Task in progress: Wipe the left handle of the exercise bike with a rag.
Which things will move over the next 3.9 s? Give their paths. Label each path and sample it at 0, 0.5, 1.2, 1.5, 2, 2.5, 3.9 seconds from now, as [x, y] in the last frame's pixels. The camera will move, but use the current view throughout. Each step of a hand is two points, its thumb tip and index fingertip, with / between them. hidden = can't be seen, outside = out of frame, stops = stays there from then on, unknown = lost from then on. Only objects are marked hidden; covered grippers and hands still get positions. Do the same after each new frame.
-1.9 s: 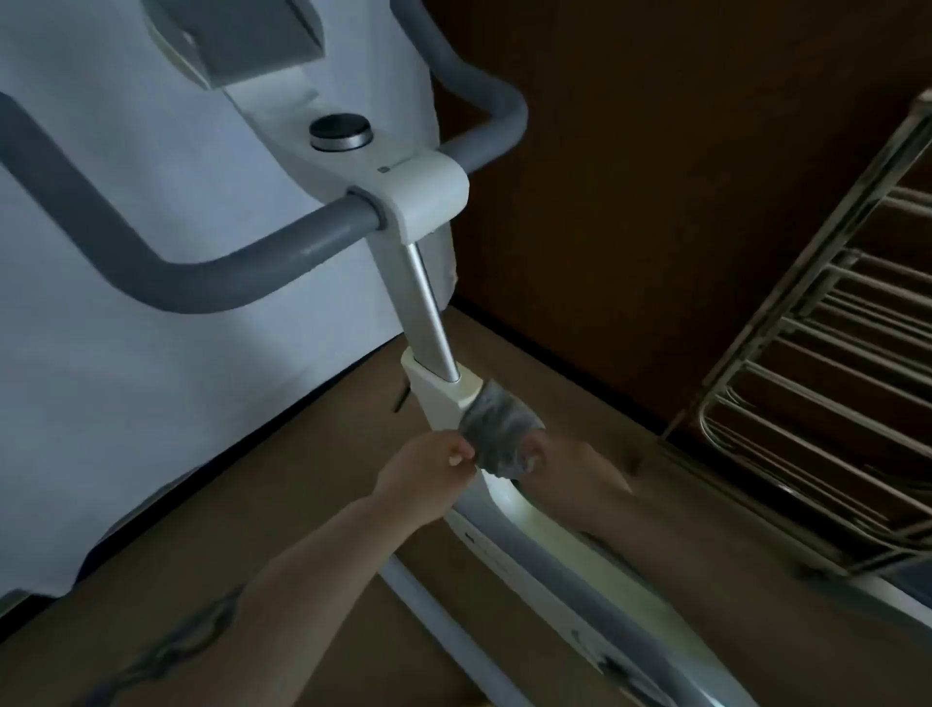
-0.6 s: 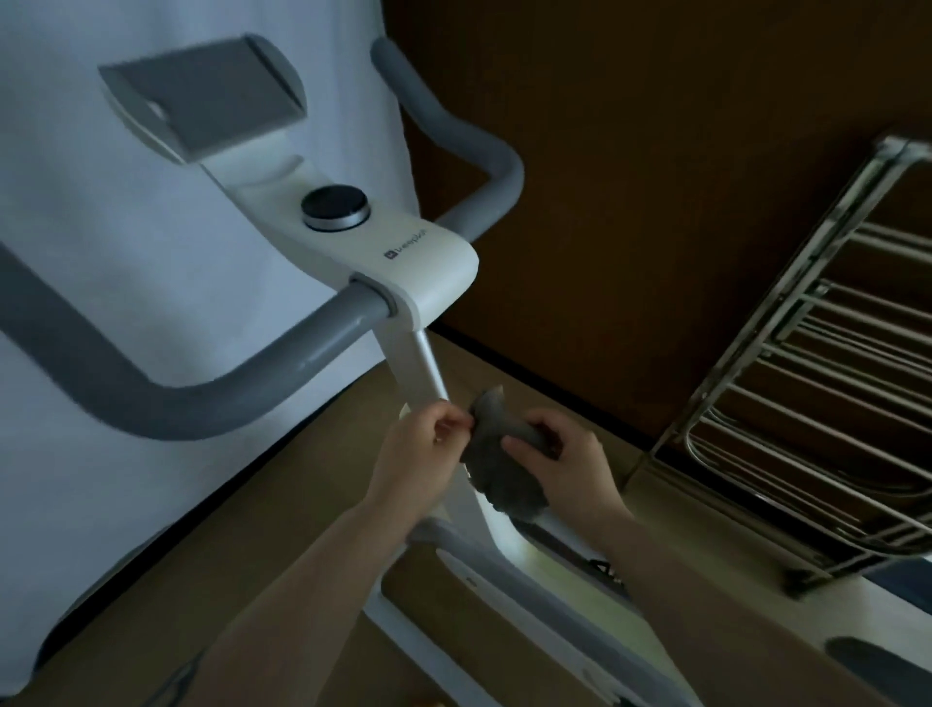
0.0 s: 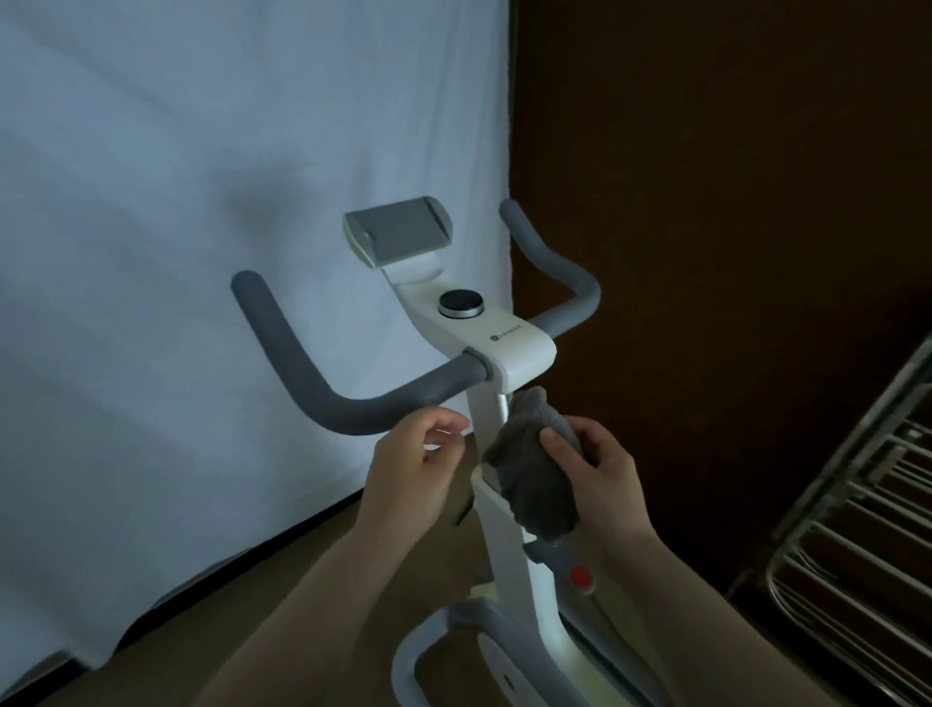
gray rag: [533, 466] [480, 410] [445, 406] [418, 420] [433, 410] [458, 383] [440, 401]
left hand: [456, 430]/[466, 417] [396, 391]/[406, 379] [383, 408]/[389, 388] [380, 415]/[387, 397] [387, 396]/[399, 383] [398, 388]/[406, 376] [403, 408]/[411, 386]
right hand: [546, 430]/[548, 417] [495, 369]/[501, 350] [450, 383]/[467, 360] [433, 387]/[447, 373] [449, 369]/[458, 354] [459, 348]/[470, 335] [448, 387]/[447, 356]

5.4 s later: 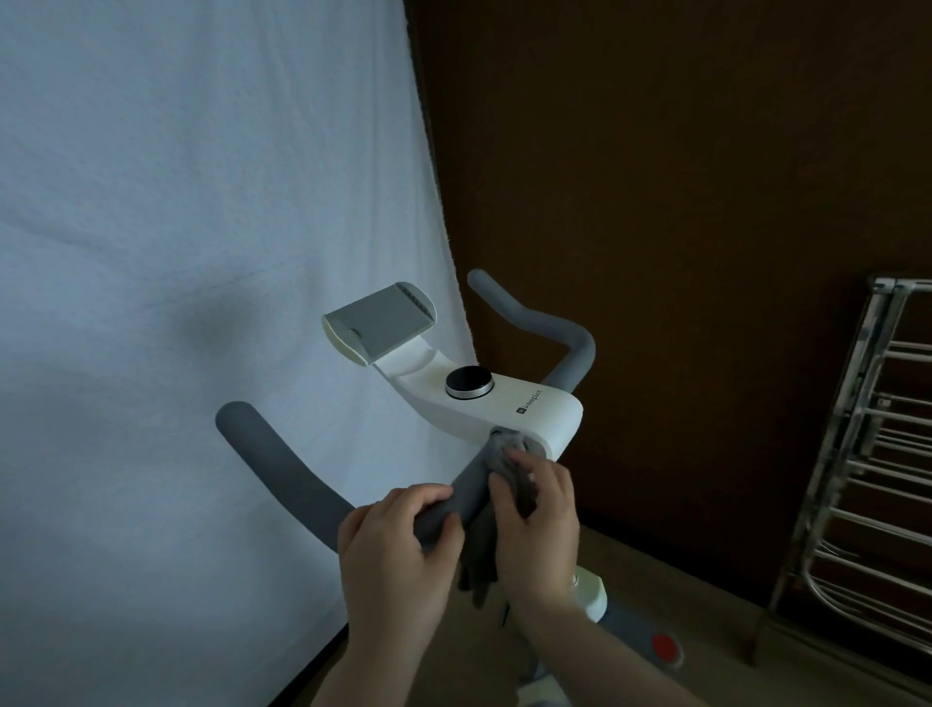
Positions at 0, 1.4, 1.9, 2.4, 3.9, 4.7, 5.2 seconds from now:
gray rag: [491, 510] [460, 554] [462, 540] [491, 504] [499, 499] [514, 478] [510, 485]
left hand: [456, 518]/[457, 494] [393, 577]/[366, 537] [391, 584]/[373, 544] [395, 574]/[388, 531] [450, 504]/[447, 496] [436, 498]/[439, 503] [444, 504]/[443, 501]
right hand: [499, 474]/[504, 447] [427, 524]/[406, 511] [423, 511]/[404, 510] [475, 471]/[460, 459] [476, 460]/[466, 449] [460, 444]/[455, 447] [472, 446]/[466, 450]

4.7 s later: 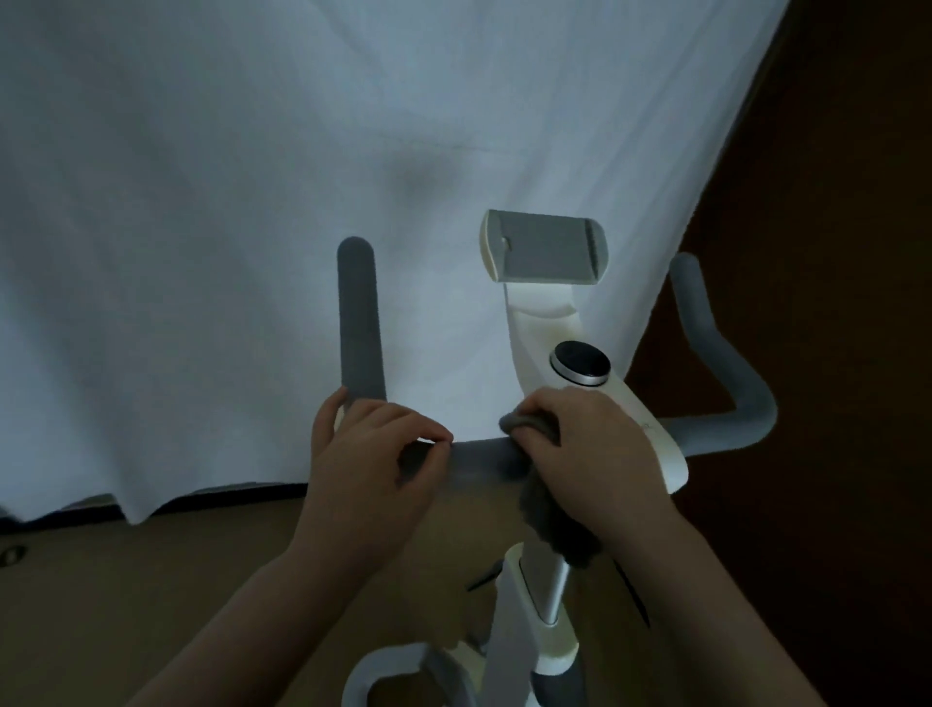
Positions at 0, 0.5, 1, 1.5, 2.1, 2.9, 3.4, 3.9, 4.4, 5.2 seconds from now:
gray rag: [542, 485] [535, 489] [489, 500] [495, 490] [499, 487] [513, 497] [510, 501] [522, 490] [538, 479] [491, 485]
left hand: [444, 440]/[450, 447] [446, 451]/[454, 449] [451, 454]/[455, 449] [444, 472]/[449, 451] [416, 472]/[444, 444] [469, 459]/[483, 446] [476, 460]/[480, 444] [476, 461]/[481, 444] [462, 467]/[478, 452] [454, 477]/[474, 447]
right hand: [513, 411]/[509, 410] [525, 423]/[519, 422] [485, 447]/[479, 438] [502, 444]/[506, 415] [512, 459]/[535, 427] [521, 424]/[517, 416] [499, 462]/[500, 450] [515, 453]/[510, 445] [536, 458]/[543, 423] [515, 472]/[537, 448]

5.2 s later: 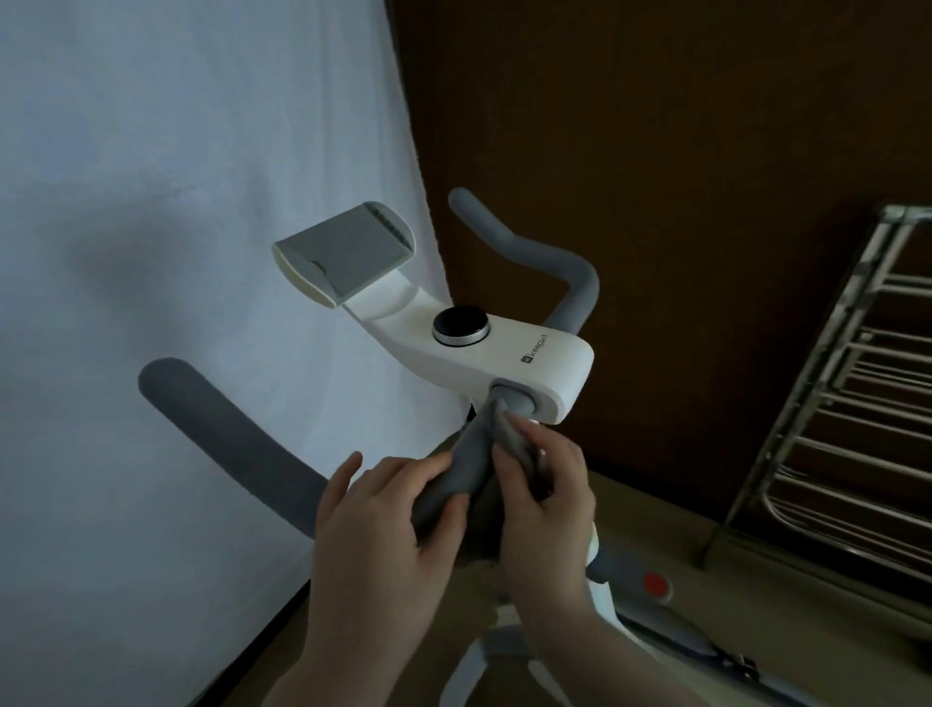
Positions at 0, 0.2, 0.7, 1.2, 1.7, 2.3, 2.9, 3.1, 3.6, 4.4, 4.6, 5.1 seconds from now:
gray rag: [498, 474] [501, 474] [499, 446] [487, 475] [481, 489] [440, 506] [412, 510] [420, 501] [400, 493] [420, 514] [410, 532] [402, 563]
left hand: [467, 495]/[458, 457] [463, 497]/[454, 458] [470, 484]/[459, 464] [418, 526]/[380, 497] [377, 589]/[329, 551] [374, 565]/[342, 523] [351, 590]/[310, 555] [353, 605]/[311, 568] [360, 605]/[314, 571] [358, 579]/[316, 532] [332, 578]/[291, 522] [317, 585]/[296, 520]
right hand: [503, 448]/[511, 414] [509, 441]/[526, 407] [488, 413]/[468, 408] [456, 462]/[435, 448] [426, 493]/[407, 494] [383, 493]/[372, 500] [342, 483]/[336, 483] [346, 493]/[334, 488] [317, 493]/[304, 498] [405, 519]/[386, 478] [390, 548]/[383, 502] [400, 576]/[392, 481]

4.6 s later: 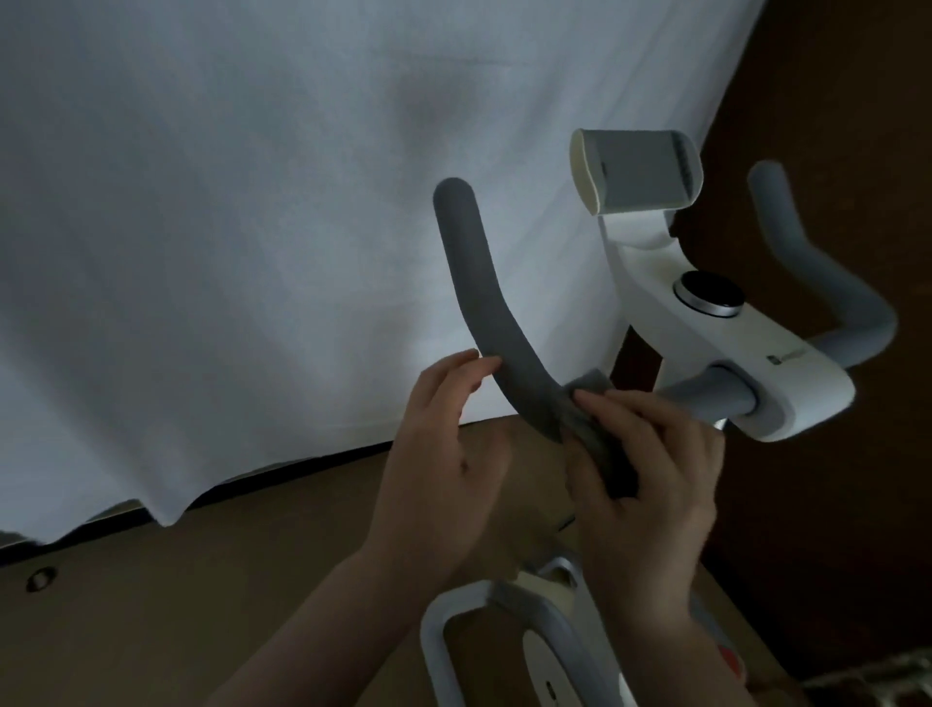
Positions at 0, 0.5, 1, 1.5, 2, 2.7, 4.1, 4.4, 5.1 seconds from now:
gray rag: [597, 430] [585, 446] [552, 428] [552, 425] [528, 396] [544, 412] [624, 458] [611, 466] [578, 480]
left hand: [500, 425]/[496, 360] [489, 421]/[501, 361] [490, 418]/[499, 365] [494, 408]/[494, 357] [489, 392]/[496, 355] [481, 400]/[492, 358] [614, 422]/[627, 415] [603, 426]/[637, 416] [599, 443]/[614, 426]
right hand: [572, 431]/[586, 391] [574, 457]/[618, 375] [525, 425]/[558, 362] [535, 428]/[574, 373] [496, 384]/[532, 345] [522, 410]/[556, 366] [629, 450]/[678, 447] [611, 458]/[655, 445] [589, 467]/[598, 446]

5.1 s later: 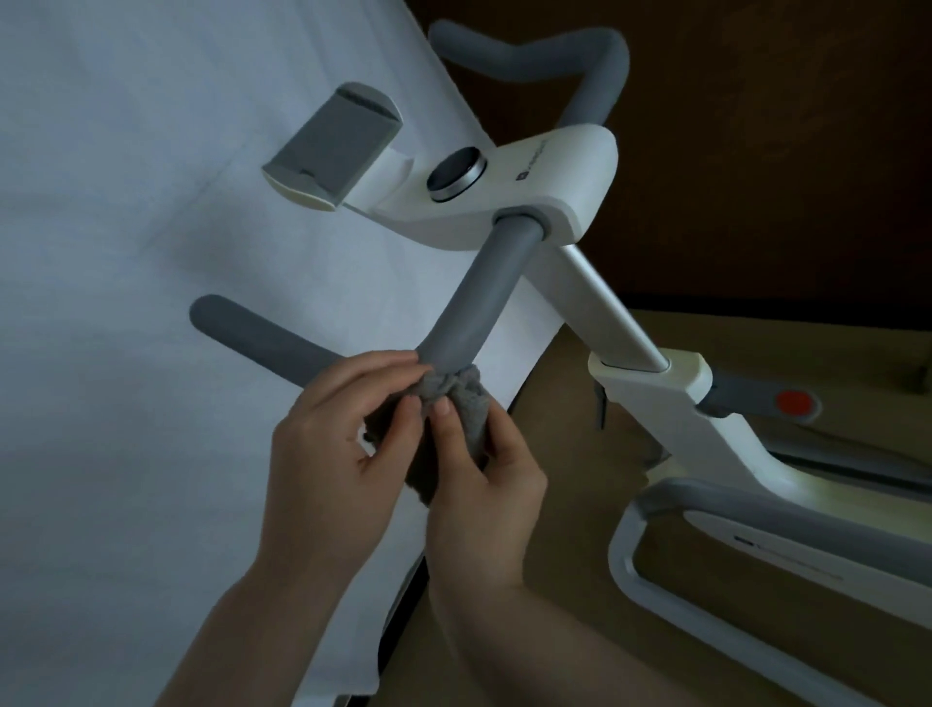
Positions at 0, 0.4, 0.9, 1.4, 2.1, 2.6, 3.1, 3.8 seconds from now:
gray rag: [444, 423] [475, 369] [495, 332] [506, 271] [489, 265] [386, 374] [389, 388] [345, 374]
left hand: [412, 389]/[420, 362] [427, 393]/[426, 346] [417, 382]/[421, 331] [424, 364]/[430, 314] [381, 377]/[370, 361] [347, 435]/[324, 392] [359, 423]/[325, 396] [300, 401]/[310, 384]
right hand: [439, 406]/[438, 383] [489, 342]/[495, 321] [503, 299]/[507, 288] [515, 242]/[532, 235] [478, 249]/[483, 204] [359, 369]/[361, 345] [361, 409]/[379, 365] [315, 382]/[326, 359]

